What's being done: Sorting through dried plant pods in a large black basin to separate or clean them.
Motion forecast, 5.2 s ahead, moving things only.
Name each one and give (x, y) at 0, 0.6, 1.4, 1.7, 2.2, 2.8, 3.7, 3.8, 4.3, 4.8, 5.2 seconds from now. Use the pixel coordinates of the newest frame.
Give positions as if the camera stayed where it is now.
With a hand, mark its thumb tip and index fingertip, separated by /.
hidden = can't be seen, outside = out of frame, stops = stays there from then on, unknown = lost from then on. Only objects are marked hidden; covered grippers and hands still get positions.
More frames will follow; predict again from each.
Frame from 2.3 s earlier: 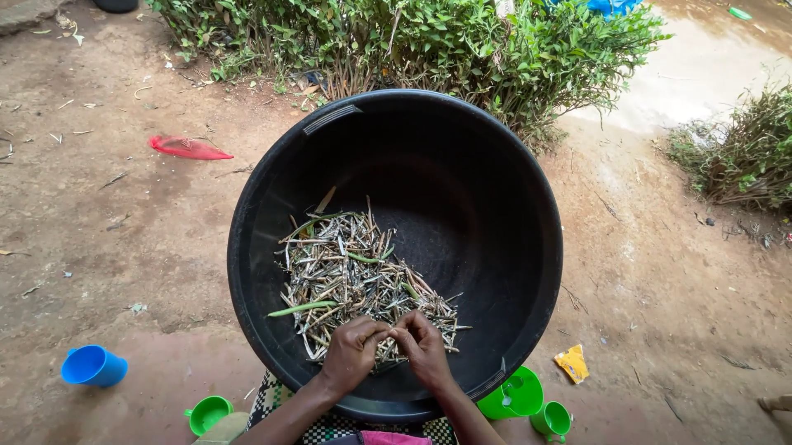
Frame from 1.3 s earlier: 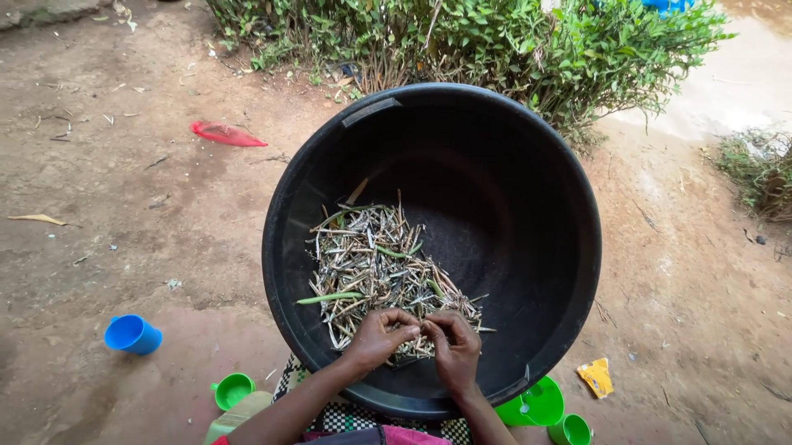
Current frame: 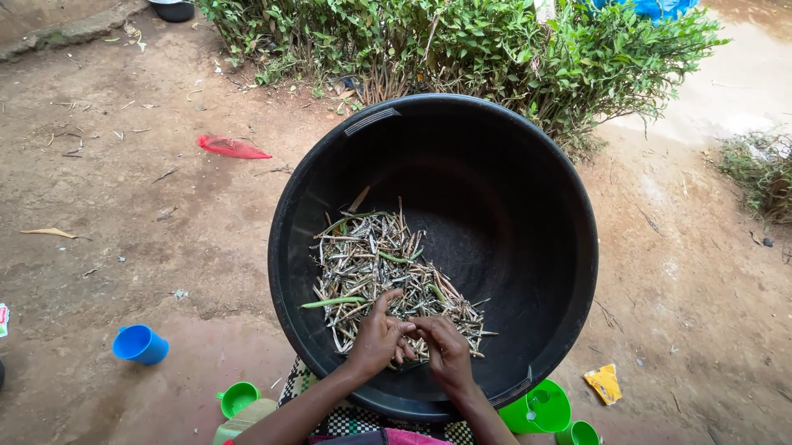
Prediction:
left hand: (411, 327)/(401, 290) (389, 306)/(397, 287) (405, 345)/(414, 348) (411, 342)/(415, 344) (415, 381)/(411, 373) (417, 380)/(412, 374) (434, 400)/(425, 399) (440, 408)/(427, 405) (445, 409)/(430, 401) (442, 409)/(428, 403) (438, 406)/(427, 400)
right hand: (423, 335)/(410, 320) (466, 305)/(472, 289) (414, 285)/(415, 282) (434, 280)/(434, 284) (431, 294)/(450, 301) (437, 284)/(432, 280) (400, 315)/(406, 317) (379, 339)/(388, 326) (429, 292)/(423, 298) (380, 301)/(378, 282) (427, 257)/(428, 244)

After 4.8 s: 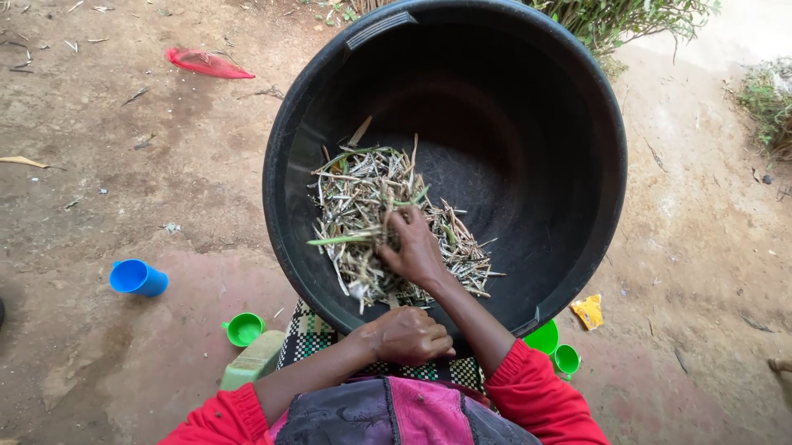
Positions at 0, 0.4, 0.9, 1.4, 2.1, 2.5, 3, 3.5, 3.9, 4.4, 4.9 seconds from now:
left hand: (452, 349)/(436, 343) (447, 346)/(436, 340) (448, 347)/(436, 341) (446, 346)/(432, 342) (390, 270)/(388, 265) (424, 296)/(421, 243) (411, 289)/(414, 289) (392, 248)/(406, 252) (391, 238)/(389, 223) (412, 254)/(405, 255) (402, 247)/(403, 238)
right hand: (385, 244)/(383, 225) (437, 199)/(438, 184) (409, 172)/(415, 184) (384, 210)/(384, 211) (448, 291)/(456, 228) (442, 232)/(442, 212) (409, 186)/(428, 185) (447, 245)/(462, 200) (435, 249)/(431, 247) (429, 281)/(451, 229) (448, 207)/(451, 209)

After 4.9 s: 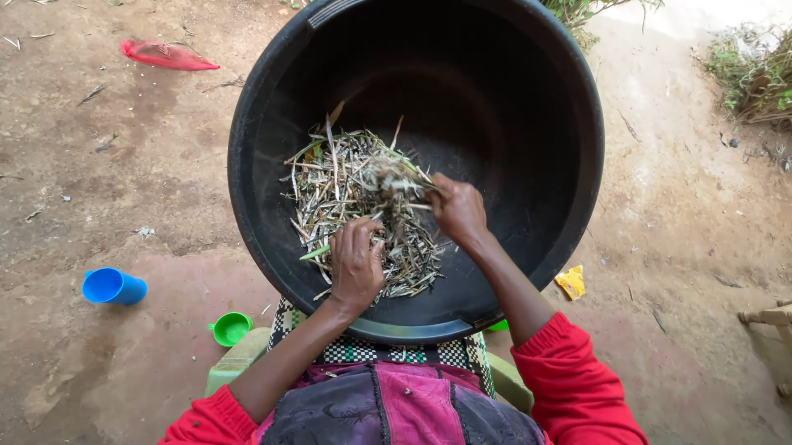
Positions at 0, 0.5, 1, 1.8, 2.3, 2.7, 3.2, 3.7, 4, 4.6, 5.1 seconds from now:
left hand: (381, 238)/(382, 228) (385, 266)/(387, 245) (401, 257)/(398, 251) (400, 257)/(399, 257) (401, 257)/(400, 253) (393, 246)/(392, 245) (394, 254)/(393, 237) (390, 252)/(395, 250) (393, 256)/(396, 256) (388, 251)/(388, 260) (381, 248)/(389, 250)
right hand: (426, 193)/(430, 194) (430, 227)/(431, 197) (431, 243)/(433, 242) (435, 211)/(443, 210) (425, 214)/(429, 215) (391, 263)/(391, 269) (399, 254)/(392, 270) (386, 266)/(388, 267) (387, 268)/(392, 272) (389, 270)/(391, 274) (411, 251)/(417, 242)

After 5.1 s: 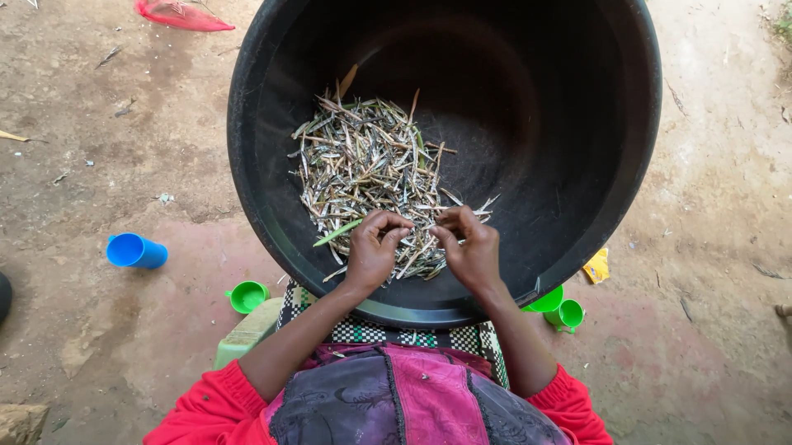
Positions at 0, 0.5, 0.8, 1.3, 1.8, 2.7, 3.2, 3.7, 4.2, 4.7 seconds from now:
left hand: (401, 224)/(409, 226) (415, 239)/(413, 248) (419, 240)/(417, 265) (399, 222)/(401, 215) (380, 209)/(390, 222) (378, 213)/(388, 202) (384, 220)/(392, 216) (386, 245)/(398, 226) (392, 234)/(400, 229) (403, 226)/(399, 211)
right hand: (432, 228)/(438, 219) (414, 234)/(416, 229) (422, 234)/(421, 242) (409, 230)/(414, 225) (425, 218)/(431, 217) (417, 229)/(417, 205) (458, 160)/(469, 169) (413, 197)/(402, 162) (452, 179)/(477, 187) (429, 240)/(414, 194)

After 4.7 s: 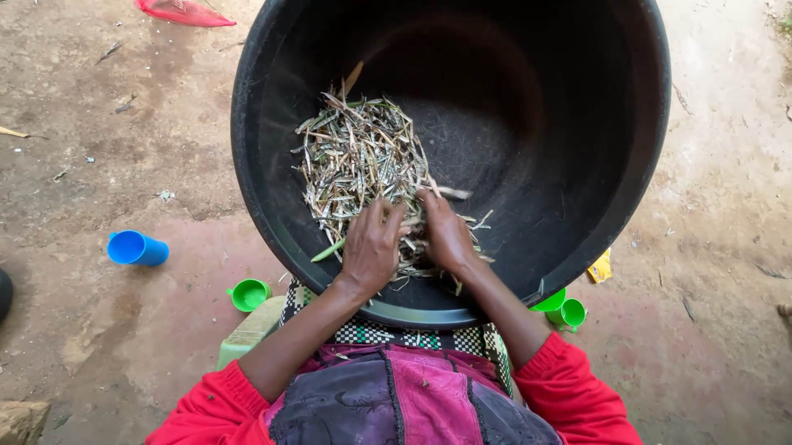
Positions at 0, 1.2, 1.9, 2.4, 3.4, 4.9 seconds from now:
pile of dried bean pods: (369, 183) (376, 183) (379, 183) (375, 180) (372, 179) (385, 186)
left hand: (406, 222)/(401, 207) (402, 225)/(405, 203) (406, 226)/(405, 203) (407, 227)/(404, 203) (408, 225)/(406, 200) (386, 211)/(403, 189)
right hand: (431, 236)/(416, 191) (457, 190)/(469, 192) (483, 187)/(488, 161) (415, 227)/(411, 151) (443, 255)/(444, 203) (441, 217)/(431, 178)

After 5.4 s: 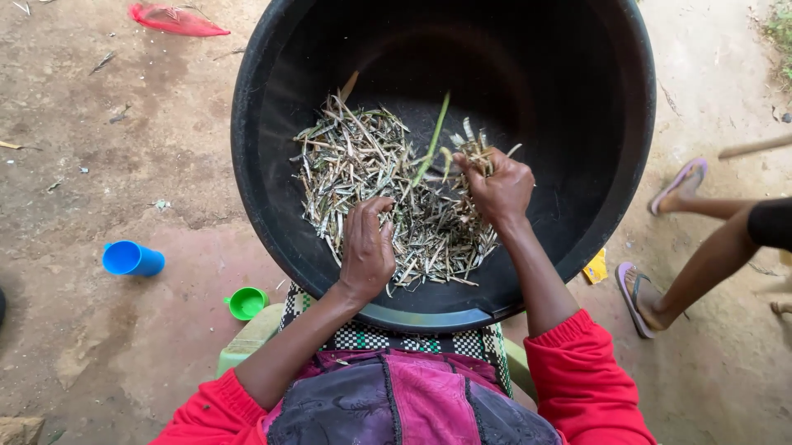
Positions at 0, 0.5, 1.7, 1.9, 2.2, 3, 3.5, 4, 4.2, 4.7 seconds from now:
small greenish bean pod: hidden hidden hidden (421, 212) (414, 216) (410, 214) (408, 223) (401, 226) stops
left hand: (387, 221)/(394, 198) (395, 222)/(396, 199) (391, 219)/(397, 199) (392, 218)/(395, 199) (424, 238)/(412, 214) (415, 232)/(408, 225) (404, 224)/(403, 219) (399, 219)/(401, 208) stops
right hand: (460, 157)/(478, 176) (455, 240)/(478, 163) (409, 194)/(411, 180) (422, 189)/(426, 183) (416, 213)/(410, 207) (418, 213)/(414, 208) (413, 229)/(409, 225) (406, 230)/(397, 236) (402, 232)/(398, 232) (401, 236)/(407, 233)

